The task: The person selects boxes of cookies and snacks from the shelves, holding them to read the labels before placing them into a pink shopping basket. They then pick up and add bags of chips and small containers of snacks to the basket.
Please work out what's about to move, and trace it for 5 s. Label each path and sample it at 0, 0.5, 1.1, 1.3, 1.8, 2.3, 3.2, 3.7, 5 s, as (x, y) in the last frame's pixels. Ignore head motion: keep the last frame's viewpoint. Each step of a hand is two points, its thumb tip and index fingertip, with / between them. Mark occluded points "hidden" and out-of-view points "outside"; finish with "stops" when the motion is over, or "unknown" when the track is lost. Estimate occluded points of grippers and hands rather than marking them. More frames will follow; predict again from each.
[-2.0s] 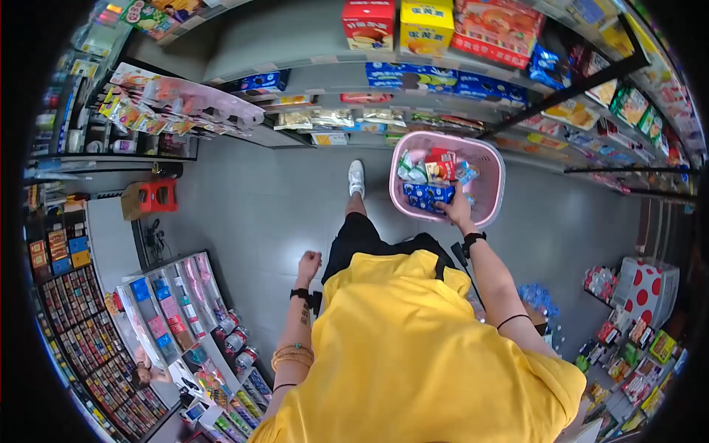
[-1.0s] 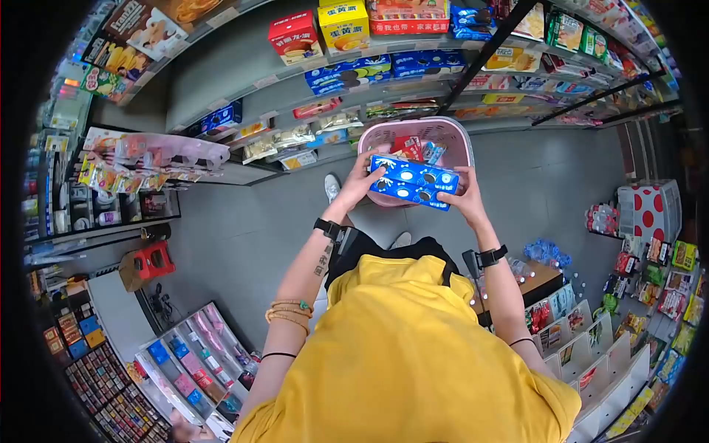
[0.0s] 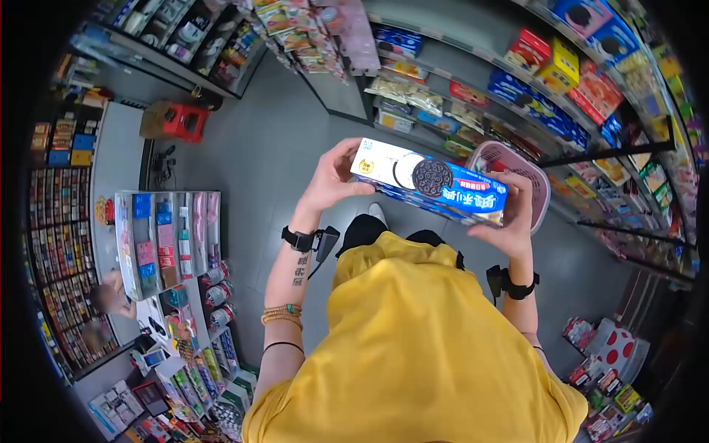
pair of blue Oreo cookie boxes: (429, 184) (380, 182) (430, 100) (425, 113) (435, 127) (444, 118) (433, 155) (443, 176) (500, 239)
left hand: (374, 193)/(371, 142) (348, 147)/(379, 109) (389, 148)/(390, 92) (377, 145)/(393, 94) (395, 156)/(403, 105) (394, 143)/(397, 111) (401, 174)/(396, 131) (407, 196)/(408, 146) (494, 246)/(505, 220)
right hand: (468, 236)/(498, 175) (384, 189)/(387, 136) (473, 99)/(508, 80) (497, 115)/(491, 71) (489, 131)/(484, 119) (512, 124)/(498, 114) (483, 156)/(475, 144) (503, 189)/(489, 171) (536, 252)/(514, 224)

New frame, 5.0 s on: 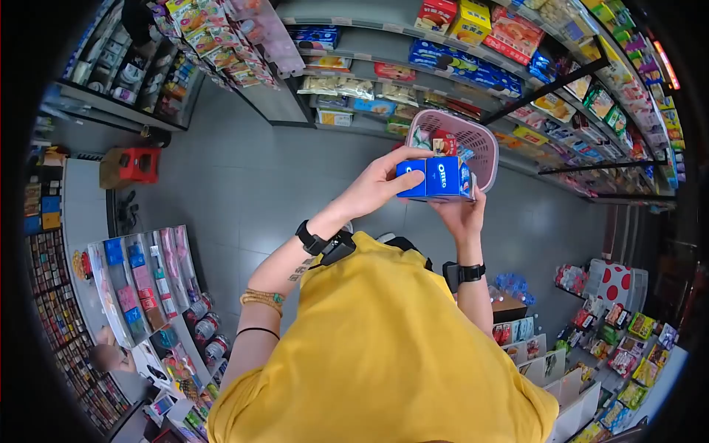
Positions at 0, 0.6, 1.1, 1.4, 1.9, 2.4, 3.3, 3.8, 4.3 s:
pair of blue Oreo cookie boxes: (435, 178) (456, 239) (431, 232) (380, 233) (338, 242) (330, 247) (363, 253) stops
left hand: (422, 179)/(430, 155) (446, 241)/(446, 228) (408, 232)/(404, 215) (338, 240)/(351, 216) (295, 245)/(314, 226) (295, 247)/(311, 224) (340, 247)/(341, 238) stops
right hand: (480, 186)/(452, 166) (485, 234)/(465, 225) (461, 234)/(465, 220) (469, 254)/(478, 212) outside (318, 366)/(299, 336) (387, 263)/(388, 256) (389, 263)/(389, 256) (391, 259)/(390, 251)

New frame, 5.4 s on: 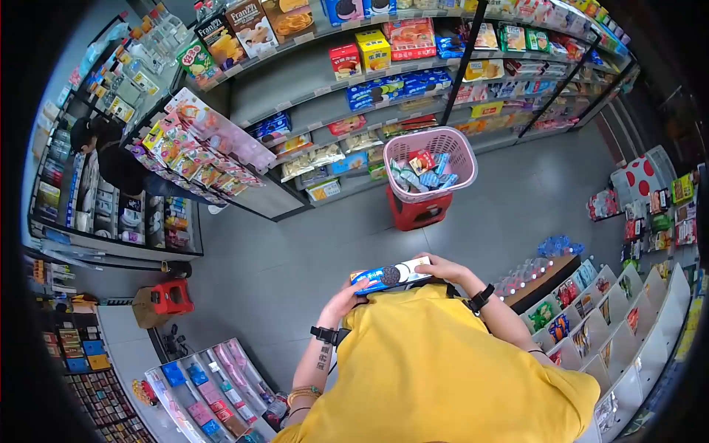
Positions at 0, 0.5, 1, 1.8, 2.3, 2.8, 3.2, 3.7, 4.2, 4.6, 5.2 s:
left hand: (366, 281)/(367, 274) (369, 282)/(368, 272) (370, 282)/(371, 274) (370, 279)/(371, 271) (369, 279)/(369, 271) (368, 278)/(368, 270) (367, 277)/(367, 271) (373, 292)/(369, 269) (376, 291)/(371, 268) (374, 291)/(368, 268) (368, 293)/(364, 271)

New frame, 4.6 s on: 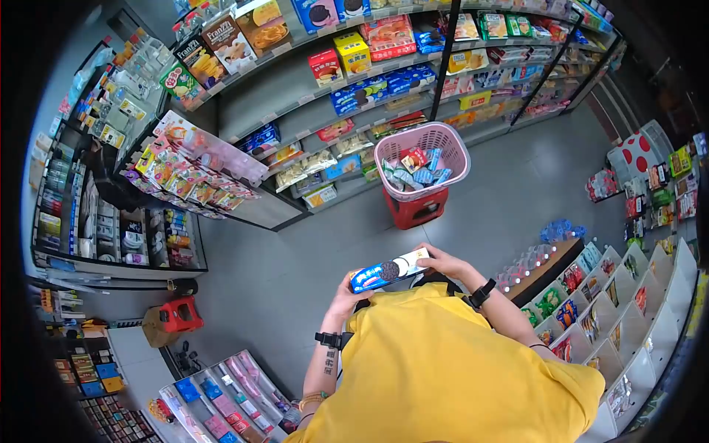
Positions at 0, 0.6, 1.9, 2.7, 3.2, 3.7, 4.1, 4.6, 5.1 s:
pair of blue Oreo cookie boxes: (390, 271) (387, 272) (334, 239) (354, 192) (361, 188) (369, 181) (370, 183) stops
left hand: (373, 294)/(366, 272) (367, 297)/(362, 274) (314, 264)/(310, 242) (330, 214)/(327, 192) (336, 207)/(334, 188) (343, 197)/(342, 179) (345, 199)/(343, 180) stops
right hand: (417, 262)/(413, 256) (414, 258)/(410, 254) (359, 225)/(358, 222) (382, 181)/(380, 178) (389, 177)/(387, 174) (397, 172)/(395, 170) (398, 173)/(396, 171) (398, 175)/(395, 173) (405, 177)/(401, 175)

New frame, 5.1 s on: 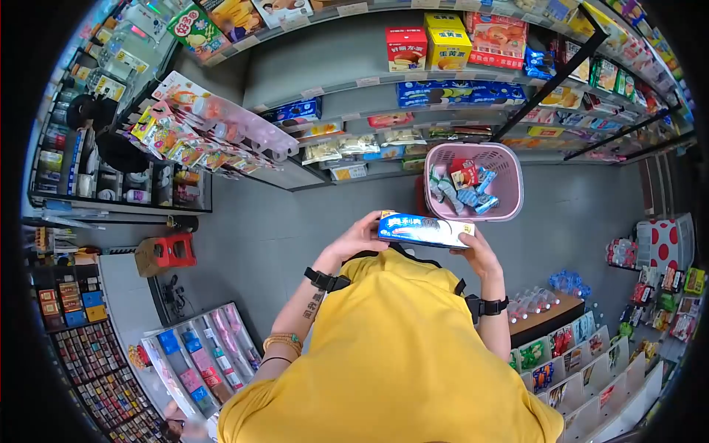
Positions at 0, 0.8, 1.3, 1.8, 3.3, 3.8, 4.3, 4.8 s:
pair of blue Oreo cookie boxes: (425, 230) (417, 223) (419, 222) (412, 221) (373, 159) (354, 109) stops
left hand: (388, 244)/(394, 217) (373, 223)/(378, 200) (376, 222)/(381, 203) (375, 222)/(379, 204) (336, 174)/(332, 156) (327, 127)/(318, 106) (325, 119)/(314, 95) (328, 116)/(318, 100)
right hand: (462, 234)/(457, 223) (457, 226)/(453, 207) (462, 228)/(455, 208) (454, 226)/(449, 207) (415, 157)/(415, 135) (390, 117)/(393, 92) (386, 109)/(386, 83) (382, 110)/(385, 93)

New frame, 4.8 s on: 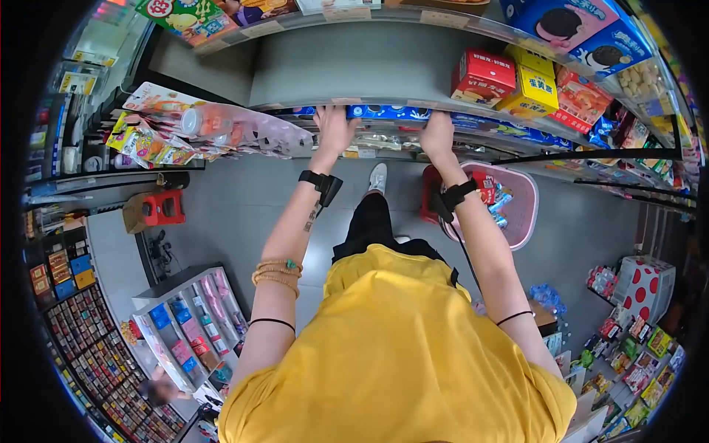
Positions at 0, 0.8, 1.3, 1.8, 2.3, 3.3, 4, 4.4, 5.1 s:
left hand: (357, 121)/(348, 99) (332, 135)/(318, 96) (325, 118)/(313, 106) (325, 118)/(314, 113) (346, 198)/(346, 184) (328, 257)/(322, 251) (324, 285)/(321, 278) (312, 314)/(308, 313) (335, 312)/(331, 308)
right hand: (423, 128)/(431, 107) (425, 166)/(421, 137) (451, 261)/(456, 246) (453, 234)/(457, 216) (537, 365)/(565, 361) (474, 270)/(479, 261) (437, 319)/(437, 316) (429, 345)/(429, 344) (449, 342)/(450, 340)

